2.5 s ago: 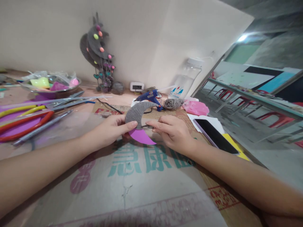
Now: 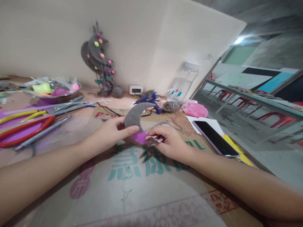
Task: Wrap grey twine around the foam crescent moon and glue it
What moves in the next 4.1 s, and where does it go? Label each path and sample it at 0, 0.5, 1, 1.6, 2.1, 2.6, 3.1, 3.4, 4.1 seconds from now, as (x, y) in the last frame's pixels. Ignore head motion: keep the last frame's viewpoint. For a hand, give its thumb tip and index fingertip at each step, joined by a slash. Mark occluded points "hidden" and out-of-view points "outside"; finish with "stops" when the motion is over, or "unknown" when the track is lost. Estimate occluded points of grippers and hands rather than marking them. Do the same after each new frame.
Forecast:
purple foam crescent moon partly wrapped in grey twine: (134, 122) (131, 126) (135, 126) stops
small metal thread snips: (154, 141) (152, 148) (153, 145) (152, 124) (150, 126) stops
left hand: (140, 128)/(136, 131) (139, 127)/(135, 130) (135, 119)/(138, 124) (139, 127)/(140, 131) (139, 128)/(141, 128) (139, 128)/(141, 131) (140, 130)/(140, 133) (140, 132)/(140, 131) (140, 132)/(141, 131)
right hand: (150, 141)/(147, 143) (147, 146)/(147, 148) (149, 143)/(149, 145) (153, 126)/(149, 119) (153, 130)/(148, 123) (151, 133)/(148, 126) (152, 132)/(148, 125) stops

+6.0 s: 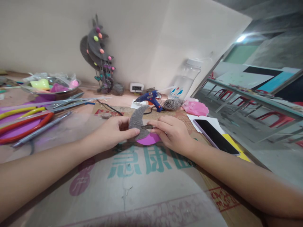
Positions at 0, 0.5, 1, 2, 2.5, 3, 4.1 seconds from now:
purple foam crescent moon partly wrapped in grey twine: (136, 126) (137, 125) (137, 127) (138, 126) (138, 127) (138, 125) (143, 131)
small metal thread snips: (150, 127) (151, 126) (150, 128) (150, 127) (150, 128) (158, 133) (167, 126)
left hand: (140, 131)/(140, 132) (141, 130)/(140, 132) (141, 131)/(138, 134) (141, 131)/(139, 134) (141, 132)/(137, 135) (140, 130)/(139, 133) (142, 134)/(137, 140)
right hand: (153, 129)/(149, 124) (153, 130)/(150, 123) (152, 131)/(148, 124) (152, 131)/(149, 124) (152, 130)/(148, 125) (152, 134)/(151, 130) (153, 125)/(152, 132)

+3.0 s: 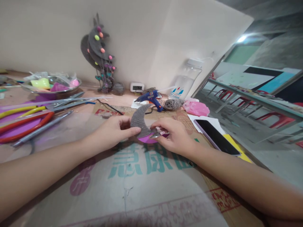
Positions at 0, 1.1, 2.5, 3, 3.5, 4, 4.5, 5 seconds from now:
purple foam crescent moon partly wrapped in grey twine: (139, 125) (144, 131) (141, 124) stops
small metal thread snips: (159, 133) (168, 126) (163, 121) (153, 126) stops
left hand: (141, 130)/(140, 133) (143, 134)/(138, 140) (139, 127)/(140, 118) (139, 128)/(143, 116) stops
right hand: (153, 134)/(152, 130) (154, 125)/(153, 132) (155, 125)/(155, 123) (157, 130)/(151, 123) (157, 128)/(152, 122) (157, 129)/(152, 124) stops

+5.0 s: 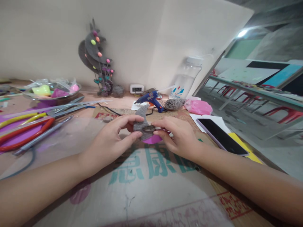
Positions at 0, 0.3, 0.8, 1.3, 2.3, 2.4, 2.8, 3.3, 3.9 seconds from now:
purple foam crescent moon partly wrapped in grey twine: (141, 126) (141, 126) (141, 127) (141, 126) (142, 128) (142, 128) (142, 128) (142, 126) (142, 132)
small metal thread snips: (153, 129) (153, 129) (153, 130) (153, 129) (152, 130) (152, 130) (153, 130) (156, 134) (158, 145)
right hand: (157, 132)/(152, 126) (156, 132)/(152, 127) (157, 131)/(152, 127) (156, 132)/(152, 126) (155, 132)/(152, 127) (155, 133)/(152, 128) (155, 134)/(152, 126) (149, 142)/(154, 132) (152, 141)/(154, 139)

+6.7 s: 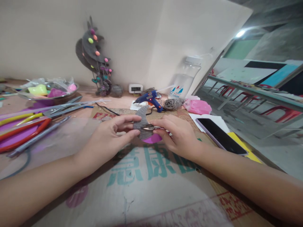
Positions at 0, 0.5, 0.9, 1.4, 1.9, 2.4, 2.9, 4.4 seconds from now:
small metal thread snips: (151, 127) (151, 128) (152, 129) (151, 129) (156, 125) (158, 139) (162, 133) (166, 124)
left hand: (141, 130)/(141, 119) (140, 131)/(140, 120) (141, 131)/(141, 120) (141, 132)/(142, 121) (140, 131)/(141, 120) (142, 133)/(142, 127) (138, 122)/(143, 137) (142, 134)/(144, 123)
right hand: (157, 130)/(151, 124) (157, 129)/(152, 125) (157, 131)/(151, 124) (156, 131)/(151, 126) (156, 130)/(153, 121) (154, 138)/(151, 138) (151, 135)/(152, 137) (156, 128)/(154, 124)

